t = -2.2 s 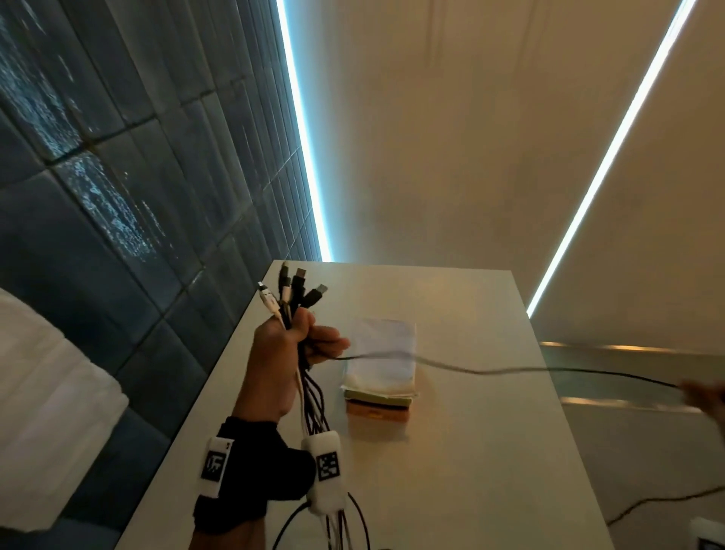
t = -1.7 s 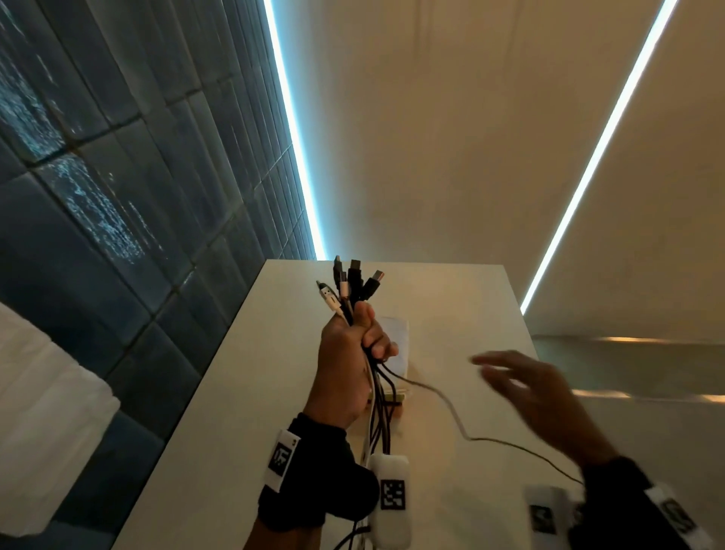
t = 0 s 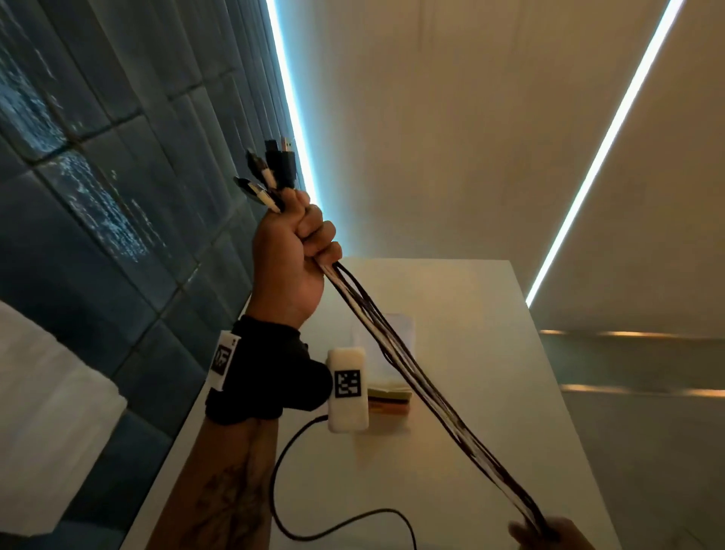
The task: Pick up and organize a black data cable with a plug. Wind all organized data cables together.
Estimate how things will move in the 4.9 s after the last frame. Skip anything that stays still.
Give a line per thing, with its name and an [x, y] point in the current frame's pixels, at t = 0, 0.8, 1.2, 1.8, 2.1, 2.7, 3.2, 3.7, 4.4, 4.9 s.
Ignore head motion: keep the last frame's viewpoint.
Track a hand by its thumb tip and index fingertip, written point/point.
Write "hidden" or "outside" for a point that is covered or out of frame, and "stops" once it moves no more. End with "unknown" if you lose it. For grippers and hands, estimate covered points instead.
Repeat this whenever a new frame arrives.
bundle of black and white data cables: [346, 286] [437, 333] [371, 305] [434, 328] [404, 303] [408, 381] [429, 355] [409, 352] [405, 335] [393, 326]
left hand: [299, 190]/[305, 207] [417, 250]/[441, 278] unknown

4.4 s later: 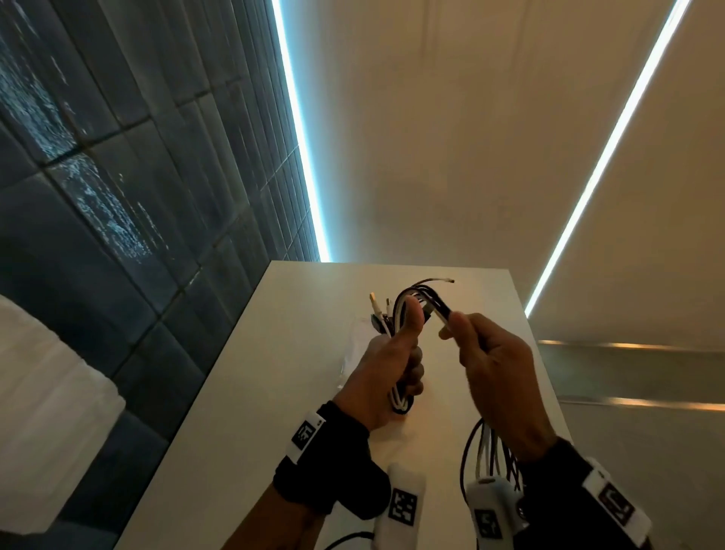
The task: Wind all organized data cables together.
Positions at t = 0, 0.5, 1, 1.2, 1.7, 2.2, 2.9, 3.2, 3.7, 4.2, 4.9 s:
bundle of black and white data cables: [403, 340] [392, 331] [395, 323] [387, 298] [389, 341] [390, 341] [381, 320] [352, 329] [395, 368] [394, 374] [382, 337]
left hand: [420, 300]/[405, 345] [414, 295]/[409, 326] [421, 282]/[390, 293] [406, 253]/[389, 267] [424, 309]/[395, 321] [413, 289]/[398, 318] [374, 262]/[381, 290] [373, 272]/[355, 298] [436, 371]/[419, 368] [436, 357]/[428, 373] [406, 290]/[389, 327]
right hand: [456, 321]/[441, 339] [419, 375]/[417, 392] [457, 354]/[427, 356] [433, 369]/[437, 411] [496, 254]/[494, 226] [445, 287]/[434, 281] [409, 361]/[412, 408] [437, 403]/[456, 439] [417, 314]/[436, 342] [425, 317]/[450, 342] [462, 332]/[443, 338]

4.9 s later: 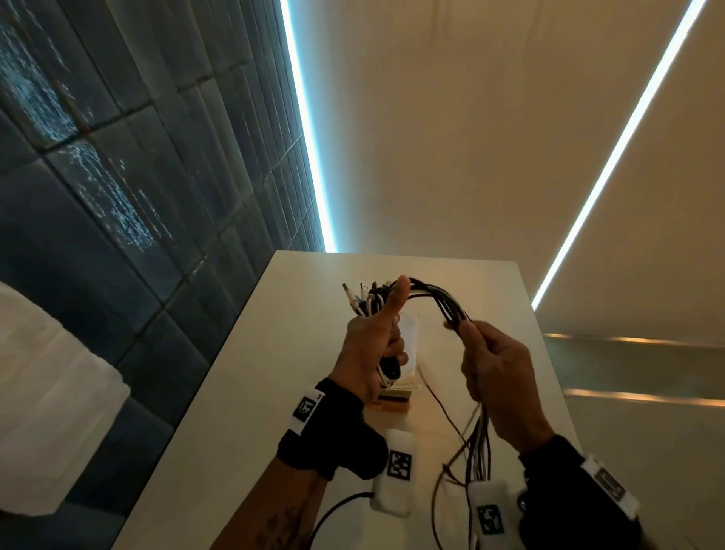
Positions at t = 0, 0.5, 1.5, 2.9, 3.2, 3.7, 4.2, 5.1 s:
bundle of black and white data cables: [385, 329] [386, 306] [360, 278] [411, 363] [405, 360] [372, 336] [397, 337] [372, 312]
left hand: [410, 282]/[392, 320] [410, 279]/[411, 295] [357, 233]/[369, 255] [445, 362]/[444, 359] [442, 343]/[445, 353] [393, 308]/[395, 319] [420, 299]/[427, 334] [395, 277]/[378, 286]
right hand: [467, 326]/[447, 331] [401, 342]/[402, 313] [418, 347]/[422, 385] [440, 295]/[451, 316] [449, 299]/[456, 323] [466, 348]/[454, 382] [403, 352]/[403, 331] [490, 311]/[434, 327]

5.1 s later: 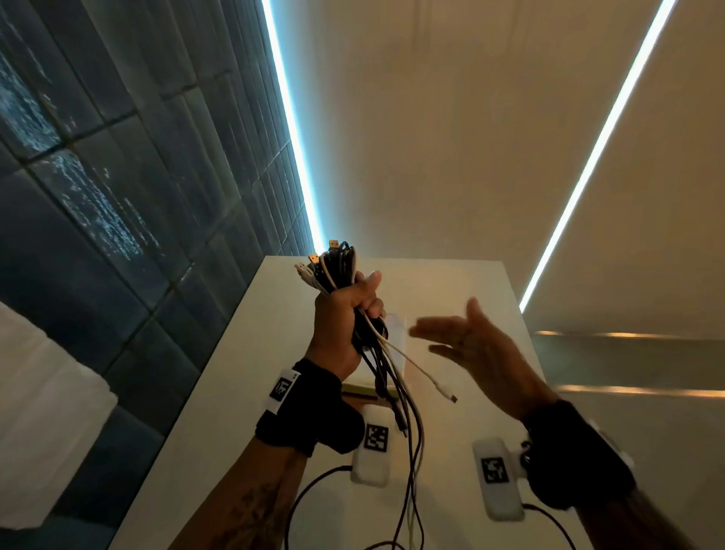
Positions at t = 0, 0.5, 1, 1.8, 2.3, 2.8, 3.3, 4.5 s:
bundle of black and white data cables: [357, 312] [350, 329] [399, 378] [385, 393] [390, 358] [353, 322] [367, 338] [385, 364]
left hand: [379, 277]/[361, 286] [373, 300]/[362, 316] [438, 393]/[437, 374] [417, 399]/[417, 401] [411, 329]/[413, 345] [373, 305]/[370, 314] [394, 328]/[392, 327] [416, 358]/[412, 360]
right hand: [469, 306]/[418, 325] [408, 381]/[423, 409] [433, 384]/[441, 390] [455, 359]/[446, 386] [435, 315]/[421, 312] [397, 353]/[394, 339] [425, 397]/[447, 420] [432, 309]/[429, 340]

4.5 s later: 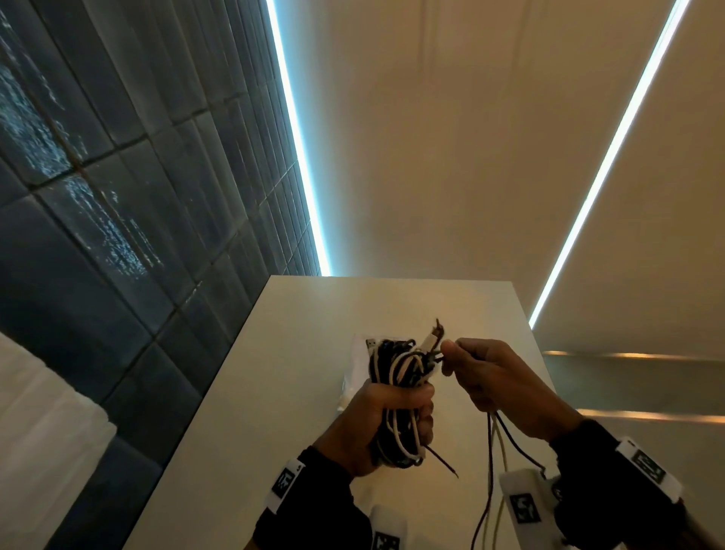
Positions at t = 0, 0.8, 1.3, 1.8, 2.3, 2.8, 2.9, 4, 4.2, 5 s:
bundle of black and white data cables: [399, 400] [384, 374] [318, 310] [344, 334] [393, 393] [388, 407] [367, 397] [362, 366] [362, 356] [386, 383]
left hand: [433, 395]/[428, 397] [409, 344]/[416, 360] [343, 291]/[334, 295] [369, 319]/[372, 324] [424, 397]/[426, 378] [417, 419]/[419, 410] [396, 399]/[393, 398] [383, 338]/[389, 330] [386, 338]/[382, 338] [413, 395]/[414, 368]
right hand: [449, 342]/[445, 374] [400, 389]/[389, 385] [478, 419]/[459, 430] [392, 387]/[401, 425] [414, 379]/[421, 387] [432, 394]/[443, 397] [456, 376]/[460, 394] [383, 379]/[365, 362] [395, 369]/[399, 354] [412, 363]/[418, 384]

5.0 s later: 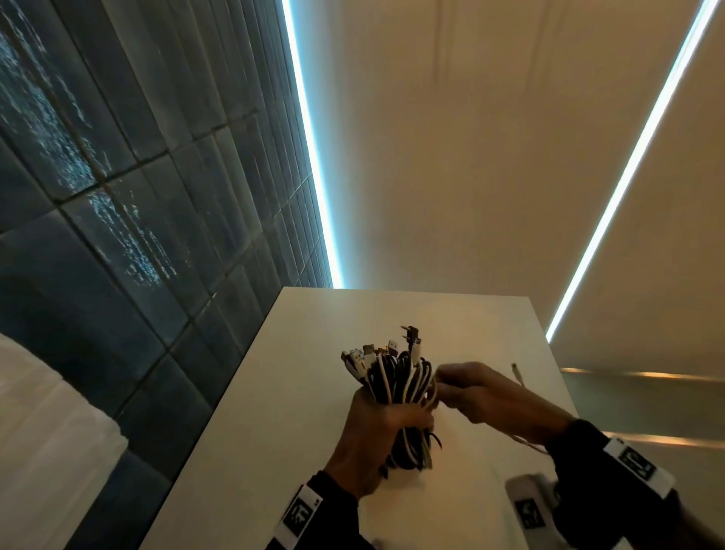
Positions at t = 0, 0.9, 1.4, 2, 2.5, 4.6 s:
bundle of black and white data cables: [402, 406] [387, 410] [389, 389] [365, 388] [401, 425] [343, 502]
left hand: [431, 420]/[432, 391] [415, 397]/[412, 398] [420, 376]/[414, 370] [393, 382]/[391, 367] [435, 434]/[445, 411] outside/[373, 509]
right hand: [429, 385]/[436, 408] [465, 384]/[460, 397] [420, 410]/[405, 406] [431, 465]/[406, 461] [430, 410]/[436, 407] [398, 469]/[393, 476]

